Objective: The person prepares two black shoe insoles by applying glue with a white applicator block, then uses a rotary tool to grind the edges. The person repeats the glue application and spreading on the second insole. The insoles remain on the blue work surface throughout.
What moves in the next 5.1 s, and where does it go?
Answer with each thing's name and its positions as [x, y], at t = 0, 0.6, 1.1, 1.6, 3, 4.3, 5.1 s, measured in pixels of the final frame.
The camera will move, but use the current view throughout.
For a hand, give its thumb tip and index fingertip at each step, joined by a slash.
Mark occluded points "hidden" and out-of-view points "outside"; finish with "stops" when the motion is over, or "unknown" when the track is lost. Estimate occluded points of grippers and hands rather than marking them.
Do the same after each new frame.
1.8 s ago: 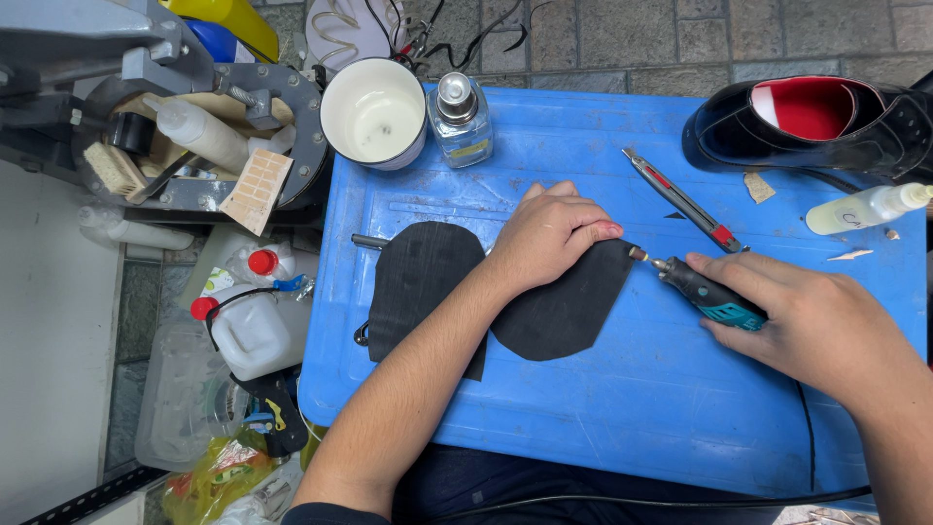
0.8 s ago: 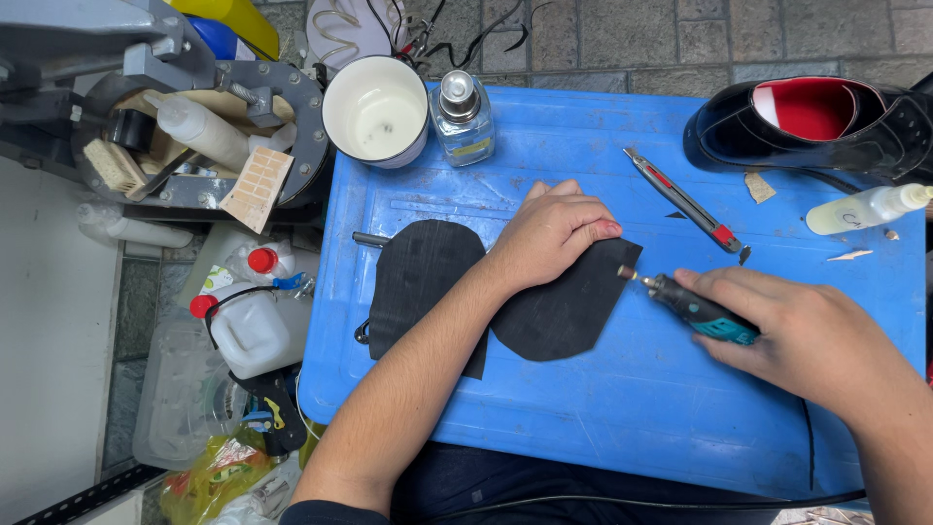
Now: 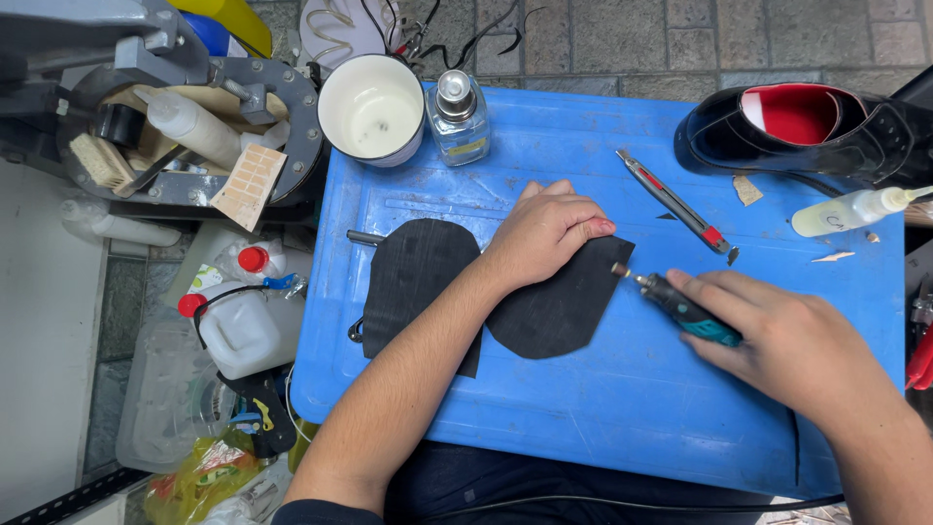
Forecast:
teal rotary tool: [711, 324] [711, 306] [710, 305] [711, 307] [699, 305] [717, 312] [694, 318]
left hand: [610, 232]/[603, 237] [611, 230]/[605, 234] [611, 229]/[606, 235] [612, 229]/[605, 236] [606, 210]/[603, 244] [601, 209]/[594, 245] [593, 199]/[596, 244]
right hand: [688, 345]/[667, 278] [681, 325]/[670, 260] [682, 323]/[673, 258] [681, 322]/[672, 257] [678, 324]/[666, 262] [686, 327]/[685, 260] [667, 333]/[662, 270]

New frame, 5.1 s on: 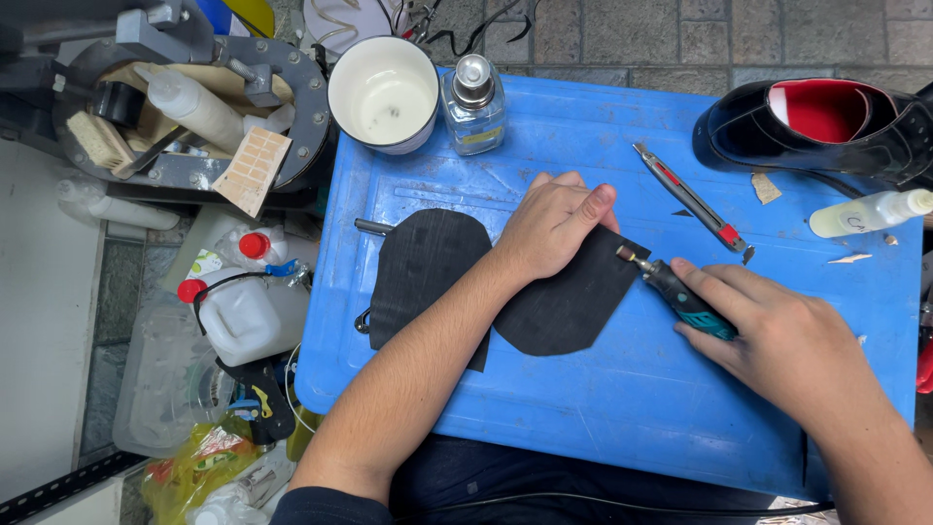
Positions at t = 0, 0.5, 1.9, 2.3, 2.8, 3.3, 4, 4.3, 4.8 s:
teal rotary tool: [709, 319] [709, 327] [693, 372] [770, 322] [704, 275] [716, 285] [479, 219] [484, 201] [507, 216]
black insole with angled corner: [569, 292] [569, 290] [575, 264] [572, 258] [583, 340] [583, 340] [577, 341] [638, 332] [654, 291]
black insole: [430, 287] [430, 287] [430, 287] [430, 287] [430, 287] [430, 287] [430, 287] [435, 282] [428, 355]
left hand: [611, 194]/[609, 240] [638, 204]/[590, 236] [594, 151]/[579, 199] [573, 161]/[577, 155] [662, 364]/[637, 274] [677, 414]/[661, 266] [445, 286]/[463, 190] [436, 260]/[467, 170] [461, 270]/[486, 184]
right hand: [679, 334]/[677, 269] [678, 346]/[670, 276] [676, 390]/[641, 322] [740, 318]/[750, 242] [739, 247]/[729, 198] [773, 268]/[740, 227] [597, 321]/[602, 265] [710, 323]/[699, 310] [724, 273]/[743, 252]

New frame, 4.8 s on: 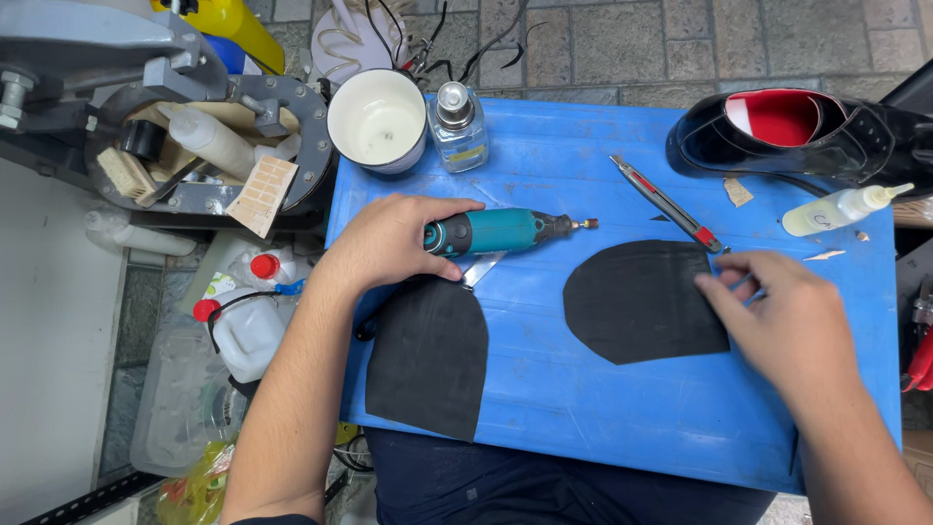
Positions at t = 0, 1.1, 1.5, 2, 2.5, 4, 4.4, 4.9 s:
teal rotary tool: [497, 230] [470, 201] stops
black insole with angled corner: [644, 300] [652, 301] [677, 322] [714, 318] [747, 325] [793, 322] stops
white applicator block: [738, 114] [733, 104] [715, 102] [727, 88] [830, 138] [786, 249] [793, 254] [791, 255]
small glue squeeze bottle: [835, 211] [835, 211] [835, 211] [835, 211] [835, 211] outside [927, 269] [925, 266]
left hand: [456, 282]/[477, 202] [602, 322]/[577, 260] [634, 312]/[625, 267] [690, 272]/[678, 250] [711, 286]/[719, 265] [743, 278]/[745, 232] stops
right hand: [710, 281]/[728, 260] [723, 111]/[761, 89] [716, 101]/[747, 82] [706, 101]/[739, 55] [846, 156]/[842, 123] [859, 246]/[912, 213] [866, 293]/[888, 256] [872, 287]/[887, 256]

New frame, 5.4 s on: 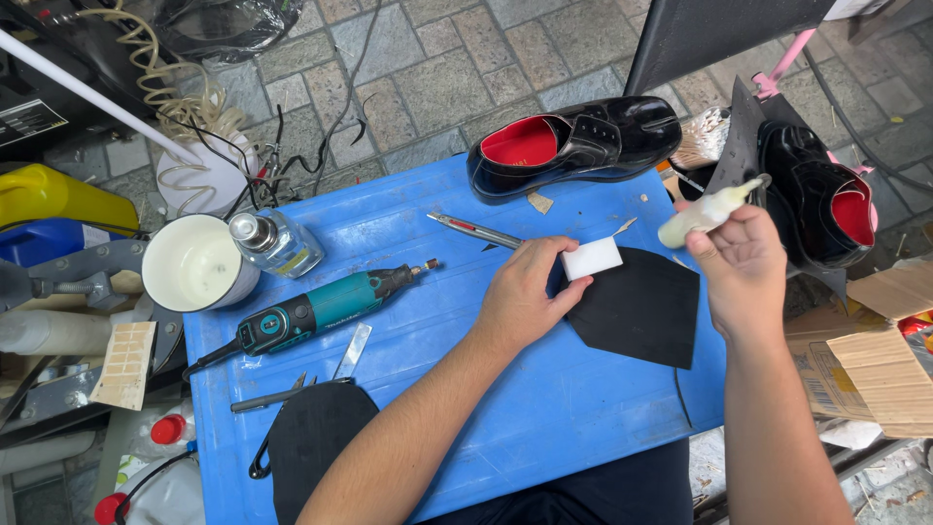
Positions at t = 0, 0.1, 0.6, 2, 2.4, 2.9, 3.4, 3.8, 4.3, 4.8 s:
small glue squeeze bottle: [706, 214] [704, 213] [674, 244] [676, 244] [673, 249] stops
right hand: [686, 235]/[705, 206] [692, 232]/[707, 201] [679, 258]/[672, 228] [684, 255]/[674, 230] [684, 260]/[670, 235] stops

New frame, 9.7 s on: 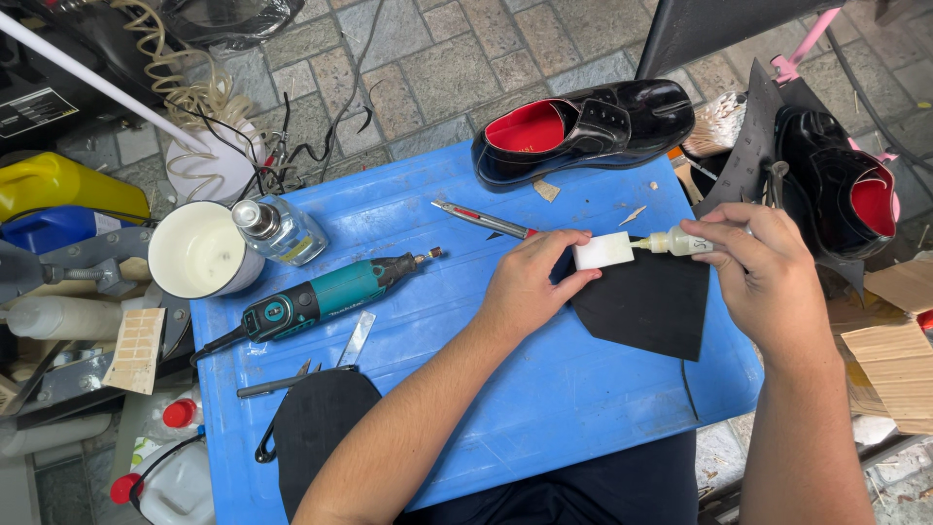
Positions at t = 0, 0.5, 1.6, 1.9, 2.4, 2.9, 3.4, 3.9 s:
small glue squeeze bottle: [690, 241] [690, 240] [694, 245] [690, 239] [688, 238] [691, 244] [689, 243] [564, 198]
right hand: [698, 251]/[687, 224] [698, 251]/[688, 225] [703, 254]/[694, 228] [697, 248]/[689, 222] [695, 249]/[687, 222] [701, 255]/[690, 230] [700, 259]/[702, 225] [571, 224]/[577, 182]

